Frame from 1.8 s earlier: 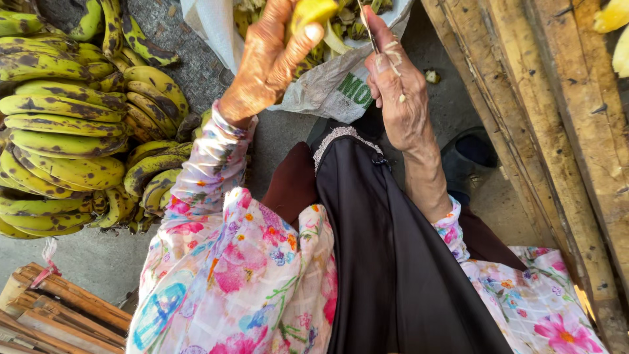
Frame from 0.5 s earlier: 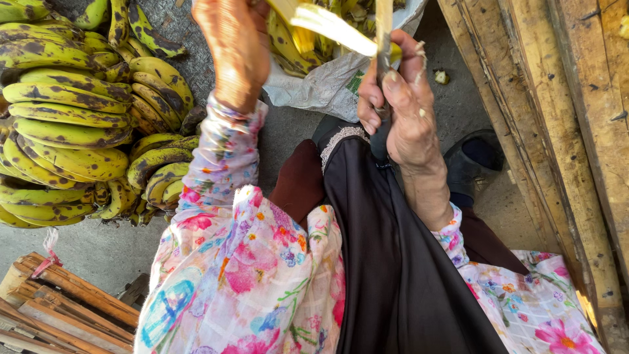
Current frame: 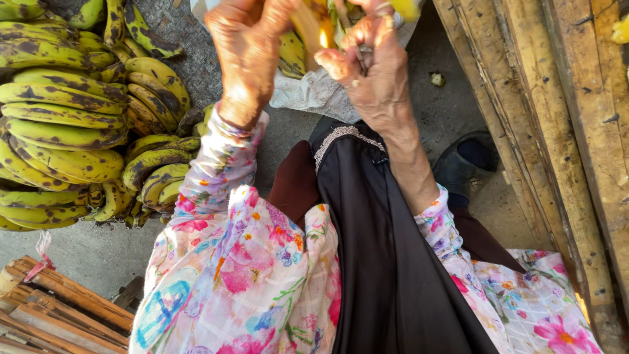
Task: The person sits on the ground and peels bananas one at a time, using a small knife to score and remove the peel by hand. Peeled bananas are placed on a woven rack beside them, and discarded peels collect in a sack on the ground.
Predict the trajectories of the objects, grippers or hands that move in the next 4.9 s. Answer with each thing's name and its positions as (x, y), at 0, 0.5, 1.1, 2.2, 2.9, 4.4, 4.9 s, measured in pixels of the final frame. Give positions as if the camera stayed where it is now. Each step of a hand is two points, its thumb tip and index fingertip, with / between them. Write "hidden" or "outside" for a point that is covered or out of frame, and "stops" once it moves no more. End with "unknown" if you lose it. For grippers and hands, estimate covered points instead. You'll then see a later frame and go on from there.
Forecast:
small knife: (356, 47) (349, 61) (369, 68) (370, 71) (382, 72) (262, 101) (267, 99)
yellow banana: (313, 22) (316, 46) (329, 45) (317, 51) (303, 46) hidden (256, 61)
left hand: outside/(277, 5) (312, 41)/(313, 34) (329, 60)/(328, 36) (281, 33)/(295, 31) (310, 65)/(301, 24) unknown
right hand: (326, 52)/(350, 14) (335, 64)/(338, 57) (340, 67)/(346, 47) (334, 71)/(339, 77) (338, 79)/(343, 68) (283, 124)/(278, 104) (286, 119)/(288, 100)

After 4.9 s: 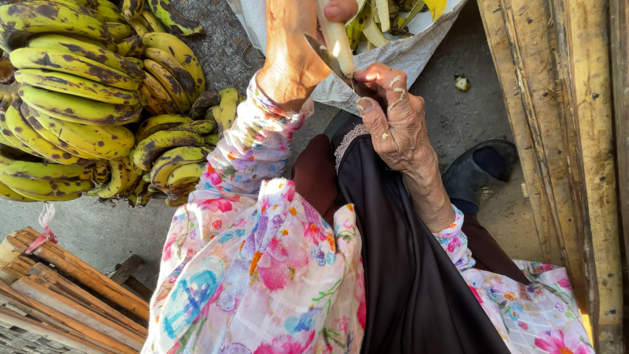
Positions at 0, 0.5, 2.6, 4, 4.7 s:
small knife: (342, 74) (333, 47) (430, 44) (427, 31) (461, 37)
yellow banana: (333, 28) (351, 42) hidden hidden hidden
yellow banana: hidden hidden hidden (388, 32) (320, 2)
left hand: outside outside/(346, 6) (319, 19)/outside (382, 60)/(378, 15) (369, 35)/outside
right hand: (362, 98)/(368, 75) (361, 83)/(372, 64) (416, 73)/(426, 56) (435, 73)/(460, 11) (461, 65)/(436, 46)

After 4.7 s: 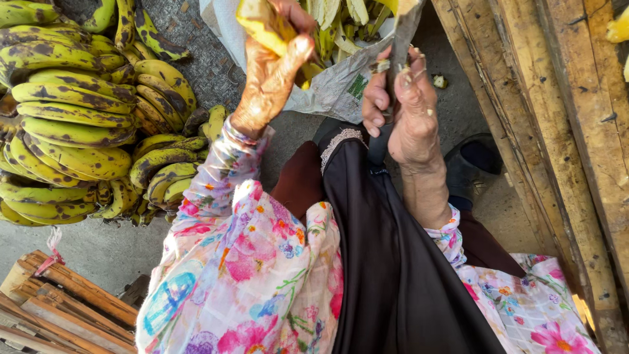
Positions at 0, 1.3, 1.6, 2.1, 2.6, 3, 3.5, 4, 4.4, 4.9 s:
small knife: (401, 49) (349, 50) (335, 57) (325, 68) (362, 64) (366, 77) (417, 63) (405, 60) (421, 75) (429, 65)
yellow banana: (270, 31) (281, 20) (286, 18) (278, 19) (326, 41) (336, 51) (338, 51) (349, 44) (342, 48) (318, 44)
left hand: (317, 56)/(300, 24) (286, 29)/(280, 11) (291, 29)/(287, 6) (237, 14)/(238, 0) (288, 23)/(299, 16) (312, 32)/(330, 21) (312, 39)/(335, 32) (346, 79)/(337, 30) (342, 84)/(346, 41) (340, 75)/(331, 40)
right hand: (402, 75)/(384, 58) (359, 69)/(364, 29) (357, 81)/(347, 53) (340, 95)/(336, 64) (345, 68)/(356, 40) (352, 74)/(359, 59) (367, 74)/(364, 66) (367, 82)/(377, 51) (358, 74)/(375, 64) (374, 76)/(374, 59)

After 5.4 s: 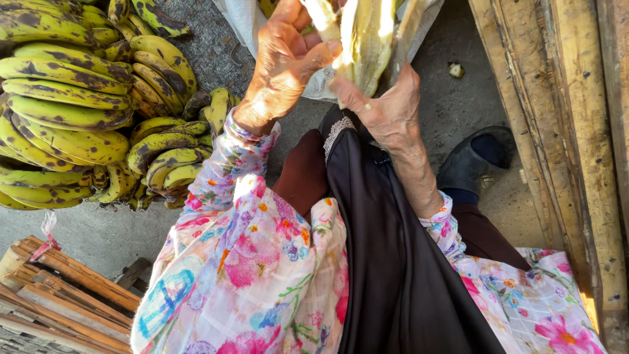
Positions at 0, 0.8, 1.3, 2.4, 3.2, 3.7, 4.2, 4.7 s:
small knife: (403, 41) (456, 48) (378, 39) (392, 39) (403, 38) (384, 32) (396, 36) (385, 41)
yellow banana: (322, 20) (320, 58) (335, 49) (332, 44) (329, 42) (339, 53) (318, 23) (321, 10)
opened banana peel: (369, 39) (413, 27) (360, 46) stops
left hand: (339, 49)/outside (320, 61)/(333, 15) (325, 38)/(343, 11) (327, 34)/(343, 10) (308, 16)/(330, 8) (323, 33)/(344, 15) outside outside
right hand: (335, 85)/(354, 51) (396, 43)/(412, 28) (344, 43)/(358, 29) (350, 42)/(365, 20) (355, 37)/(370, 24) (375, 27)/(382, 33) (344, 58)/(349, 41) (326, 45)/(367, 15)

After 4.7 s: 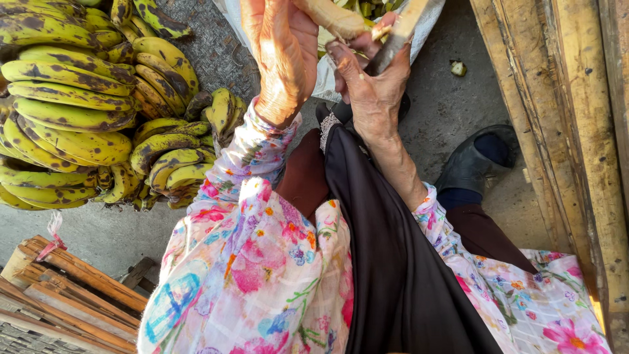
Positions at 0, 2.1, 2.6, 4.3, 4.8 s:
small knife: (393, 44) (333, 61) (317, 48) outside (355, 28)
yellow banana: (329, 15) hidden (323, 32) (349, 44) hidden
right hand: (334, 49)/(375, 19) (355, 85)/(353, 64) (349, 77)/(350, 59) (409, 38)/(435, 12) (361, 68)/(374, 38)

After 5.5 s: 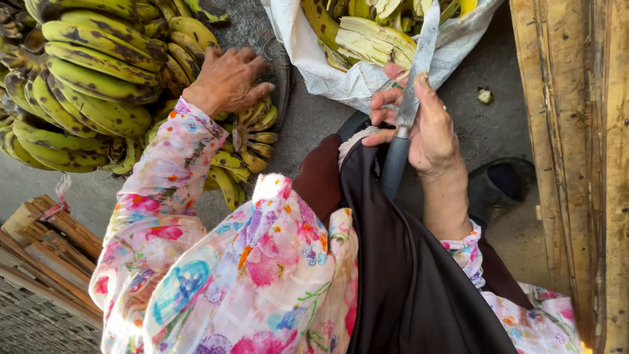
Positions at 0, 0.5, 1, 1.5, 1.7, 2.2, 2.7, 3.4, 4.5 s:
small knife: (411, 98) (417, 83) (435, 79) (437, 64) (438, 57) (489, 77) (458, 56) (424, 62) (467, 60)
spotted yellow-green banana: hidden hidden hidden hidden (314, 13) (374, 34) (390, 45) (400, 60) outside
white sack of peels: (378, 41) (389, 52) (386, 47) (398, 61) (385, 57) (387, 35) stops
left hand: (270, 91)/(259, 70) (314, 56)/(309, 46) (323, 36)/(325, 22) (323, 37)/(328, 27) (305, 28)/(307, 9) (362, 58)/(367, 16) (385, 71)/(380, 29) (386, 91)/(383, 41) outside
right hand: (431, 78)/(394, 70) (414, 92)/(397, 76) (419, 85)/(406, 86) (439, 78)/(470, 48) (441, 87)/(465, 58) (477, 98)/(499, 84) (460, 103)/(483, 34) (431, 92)/(448, 48) (455, 92)/(471, 24)

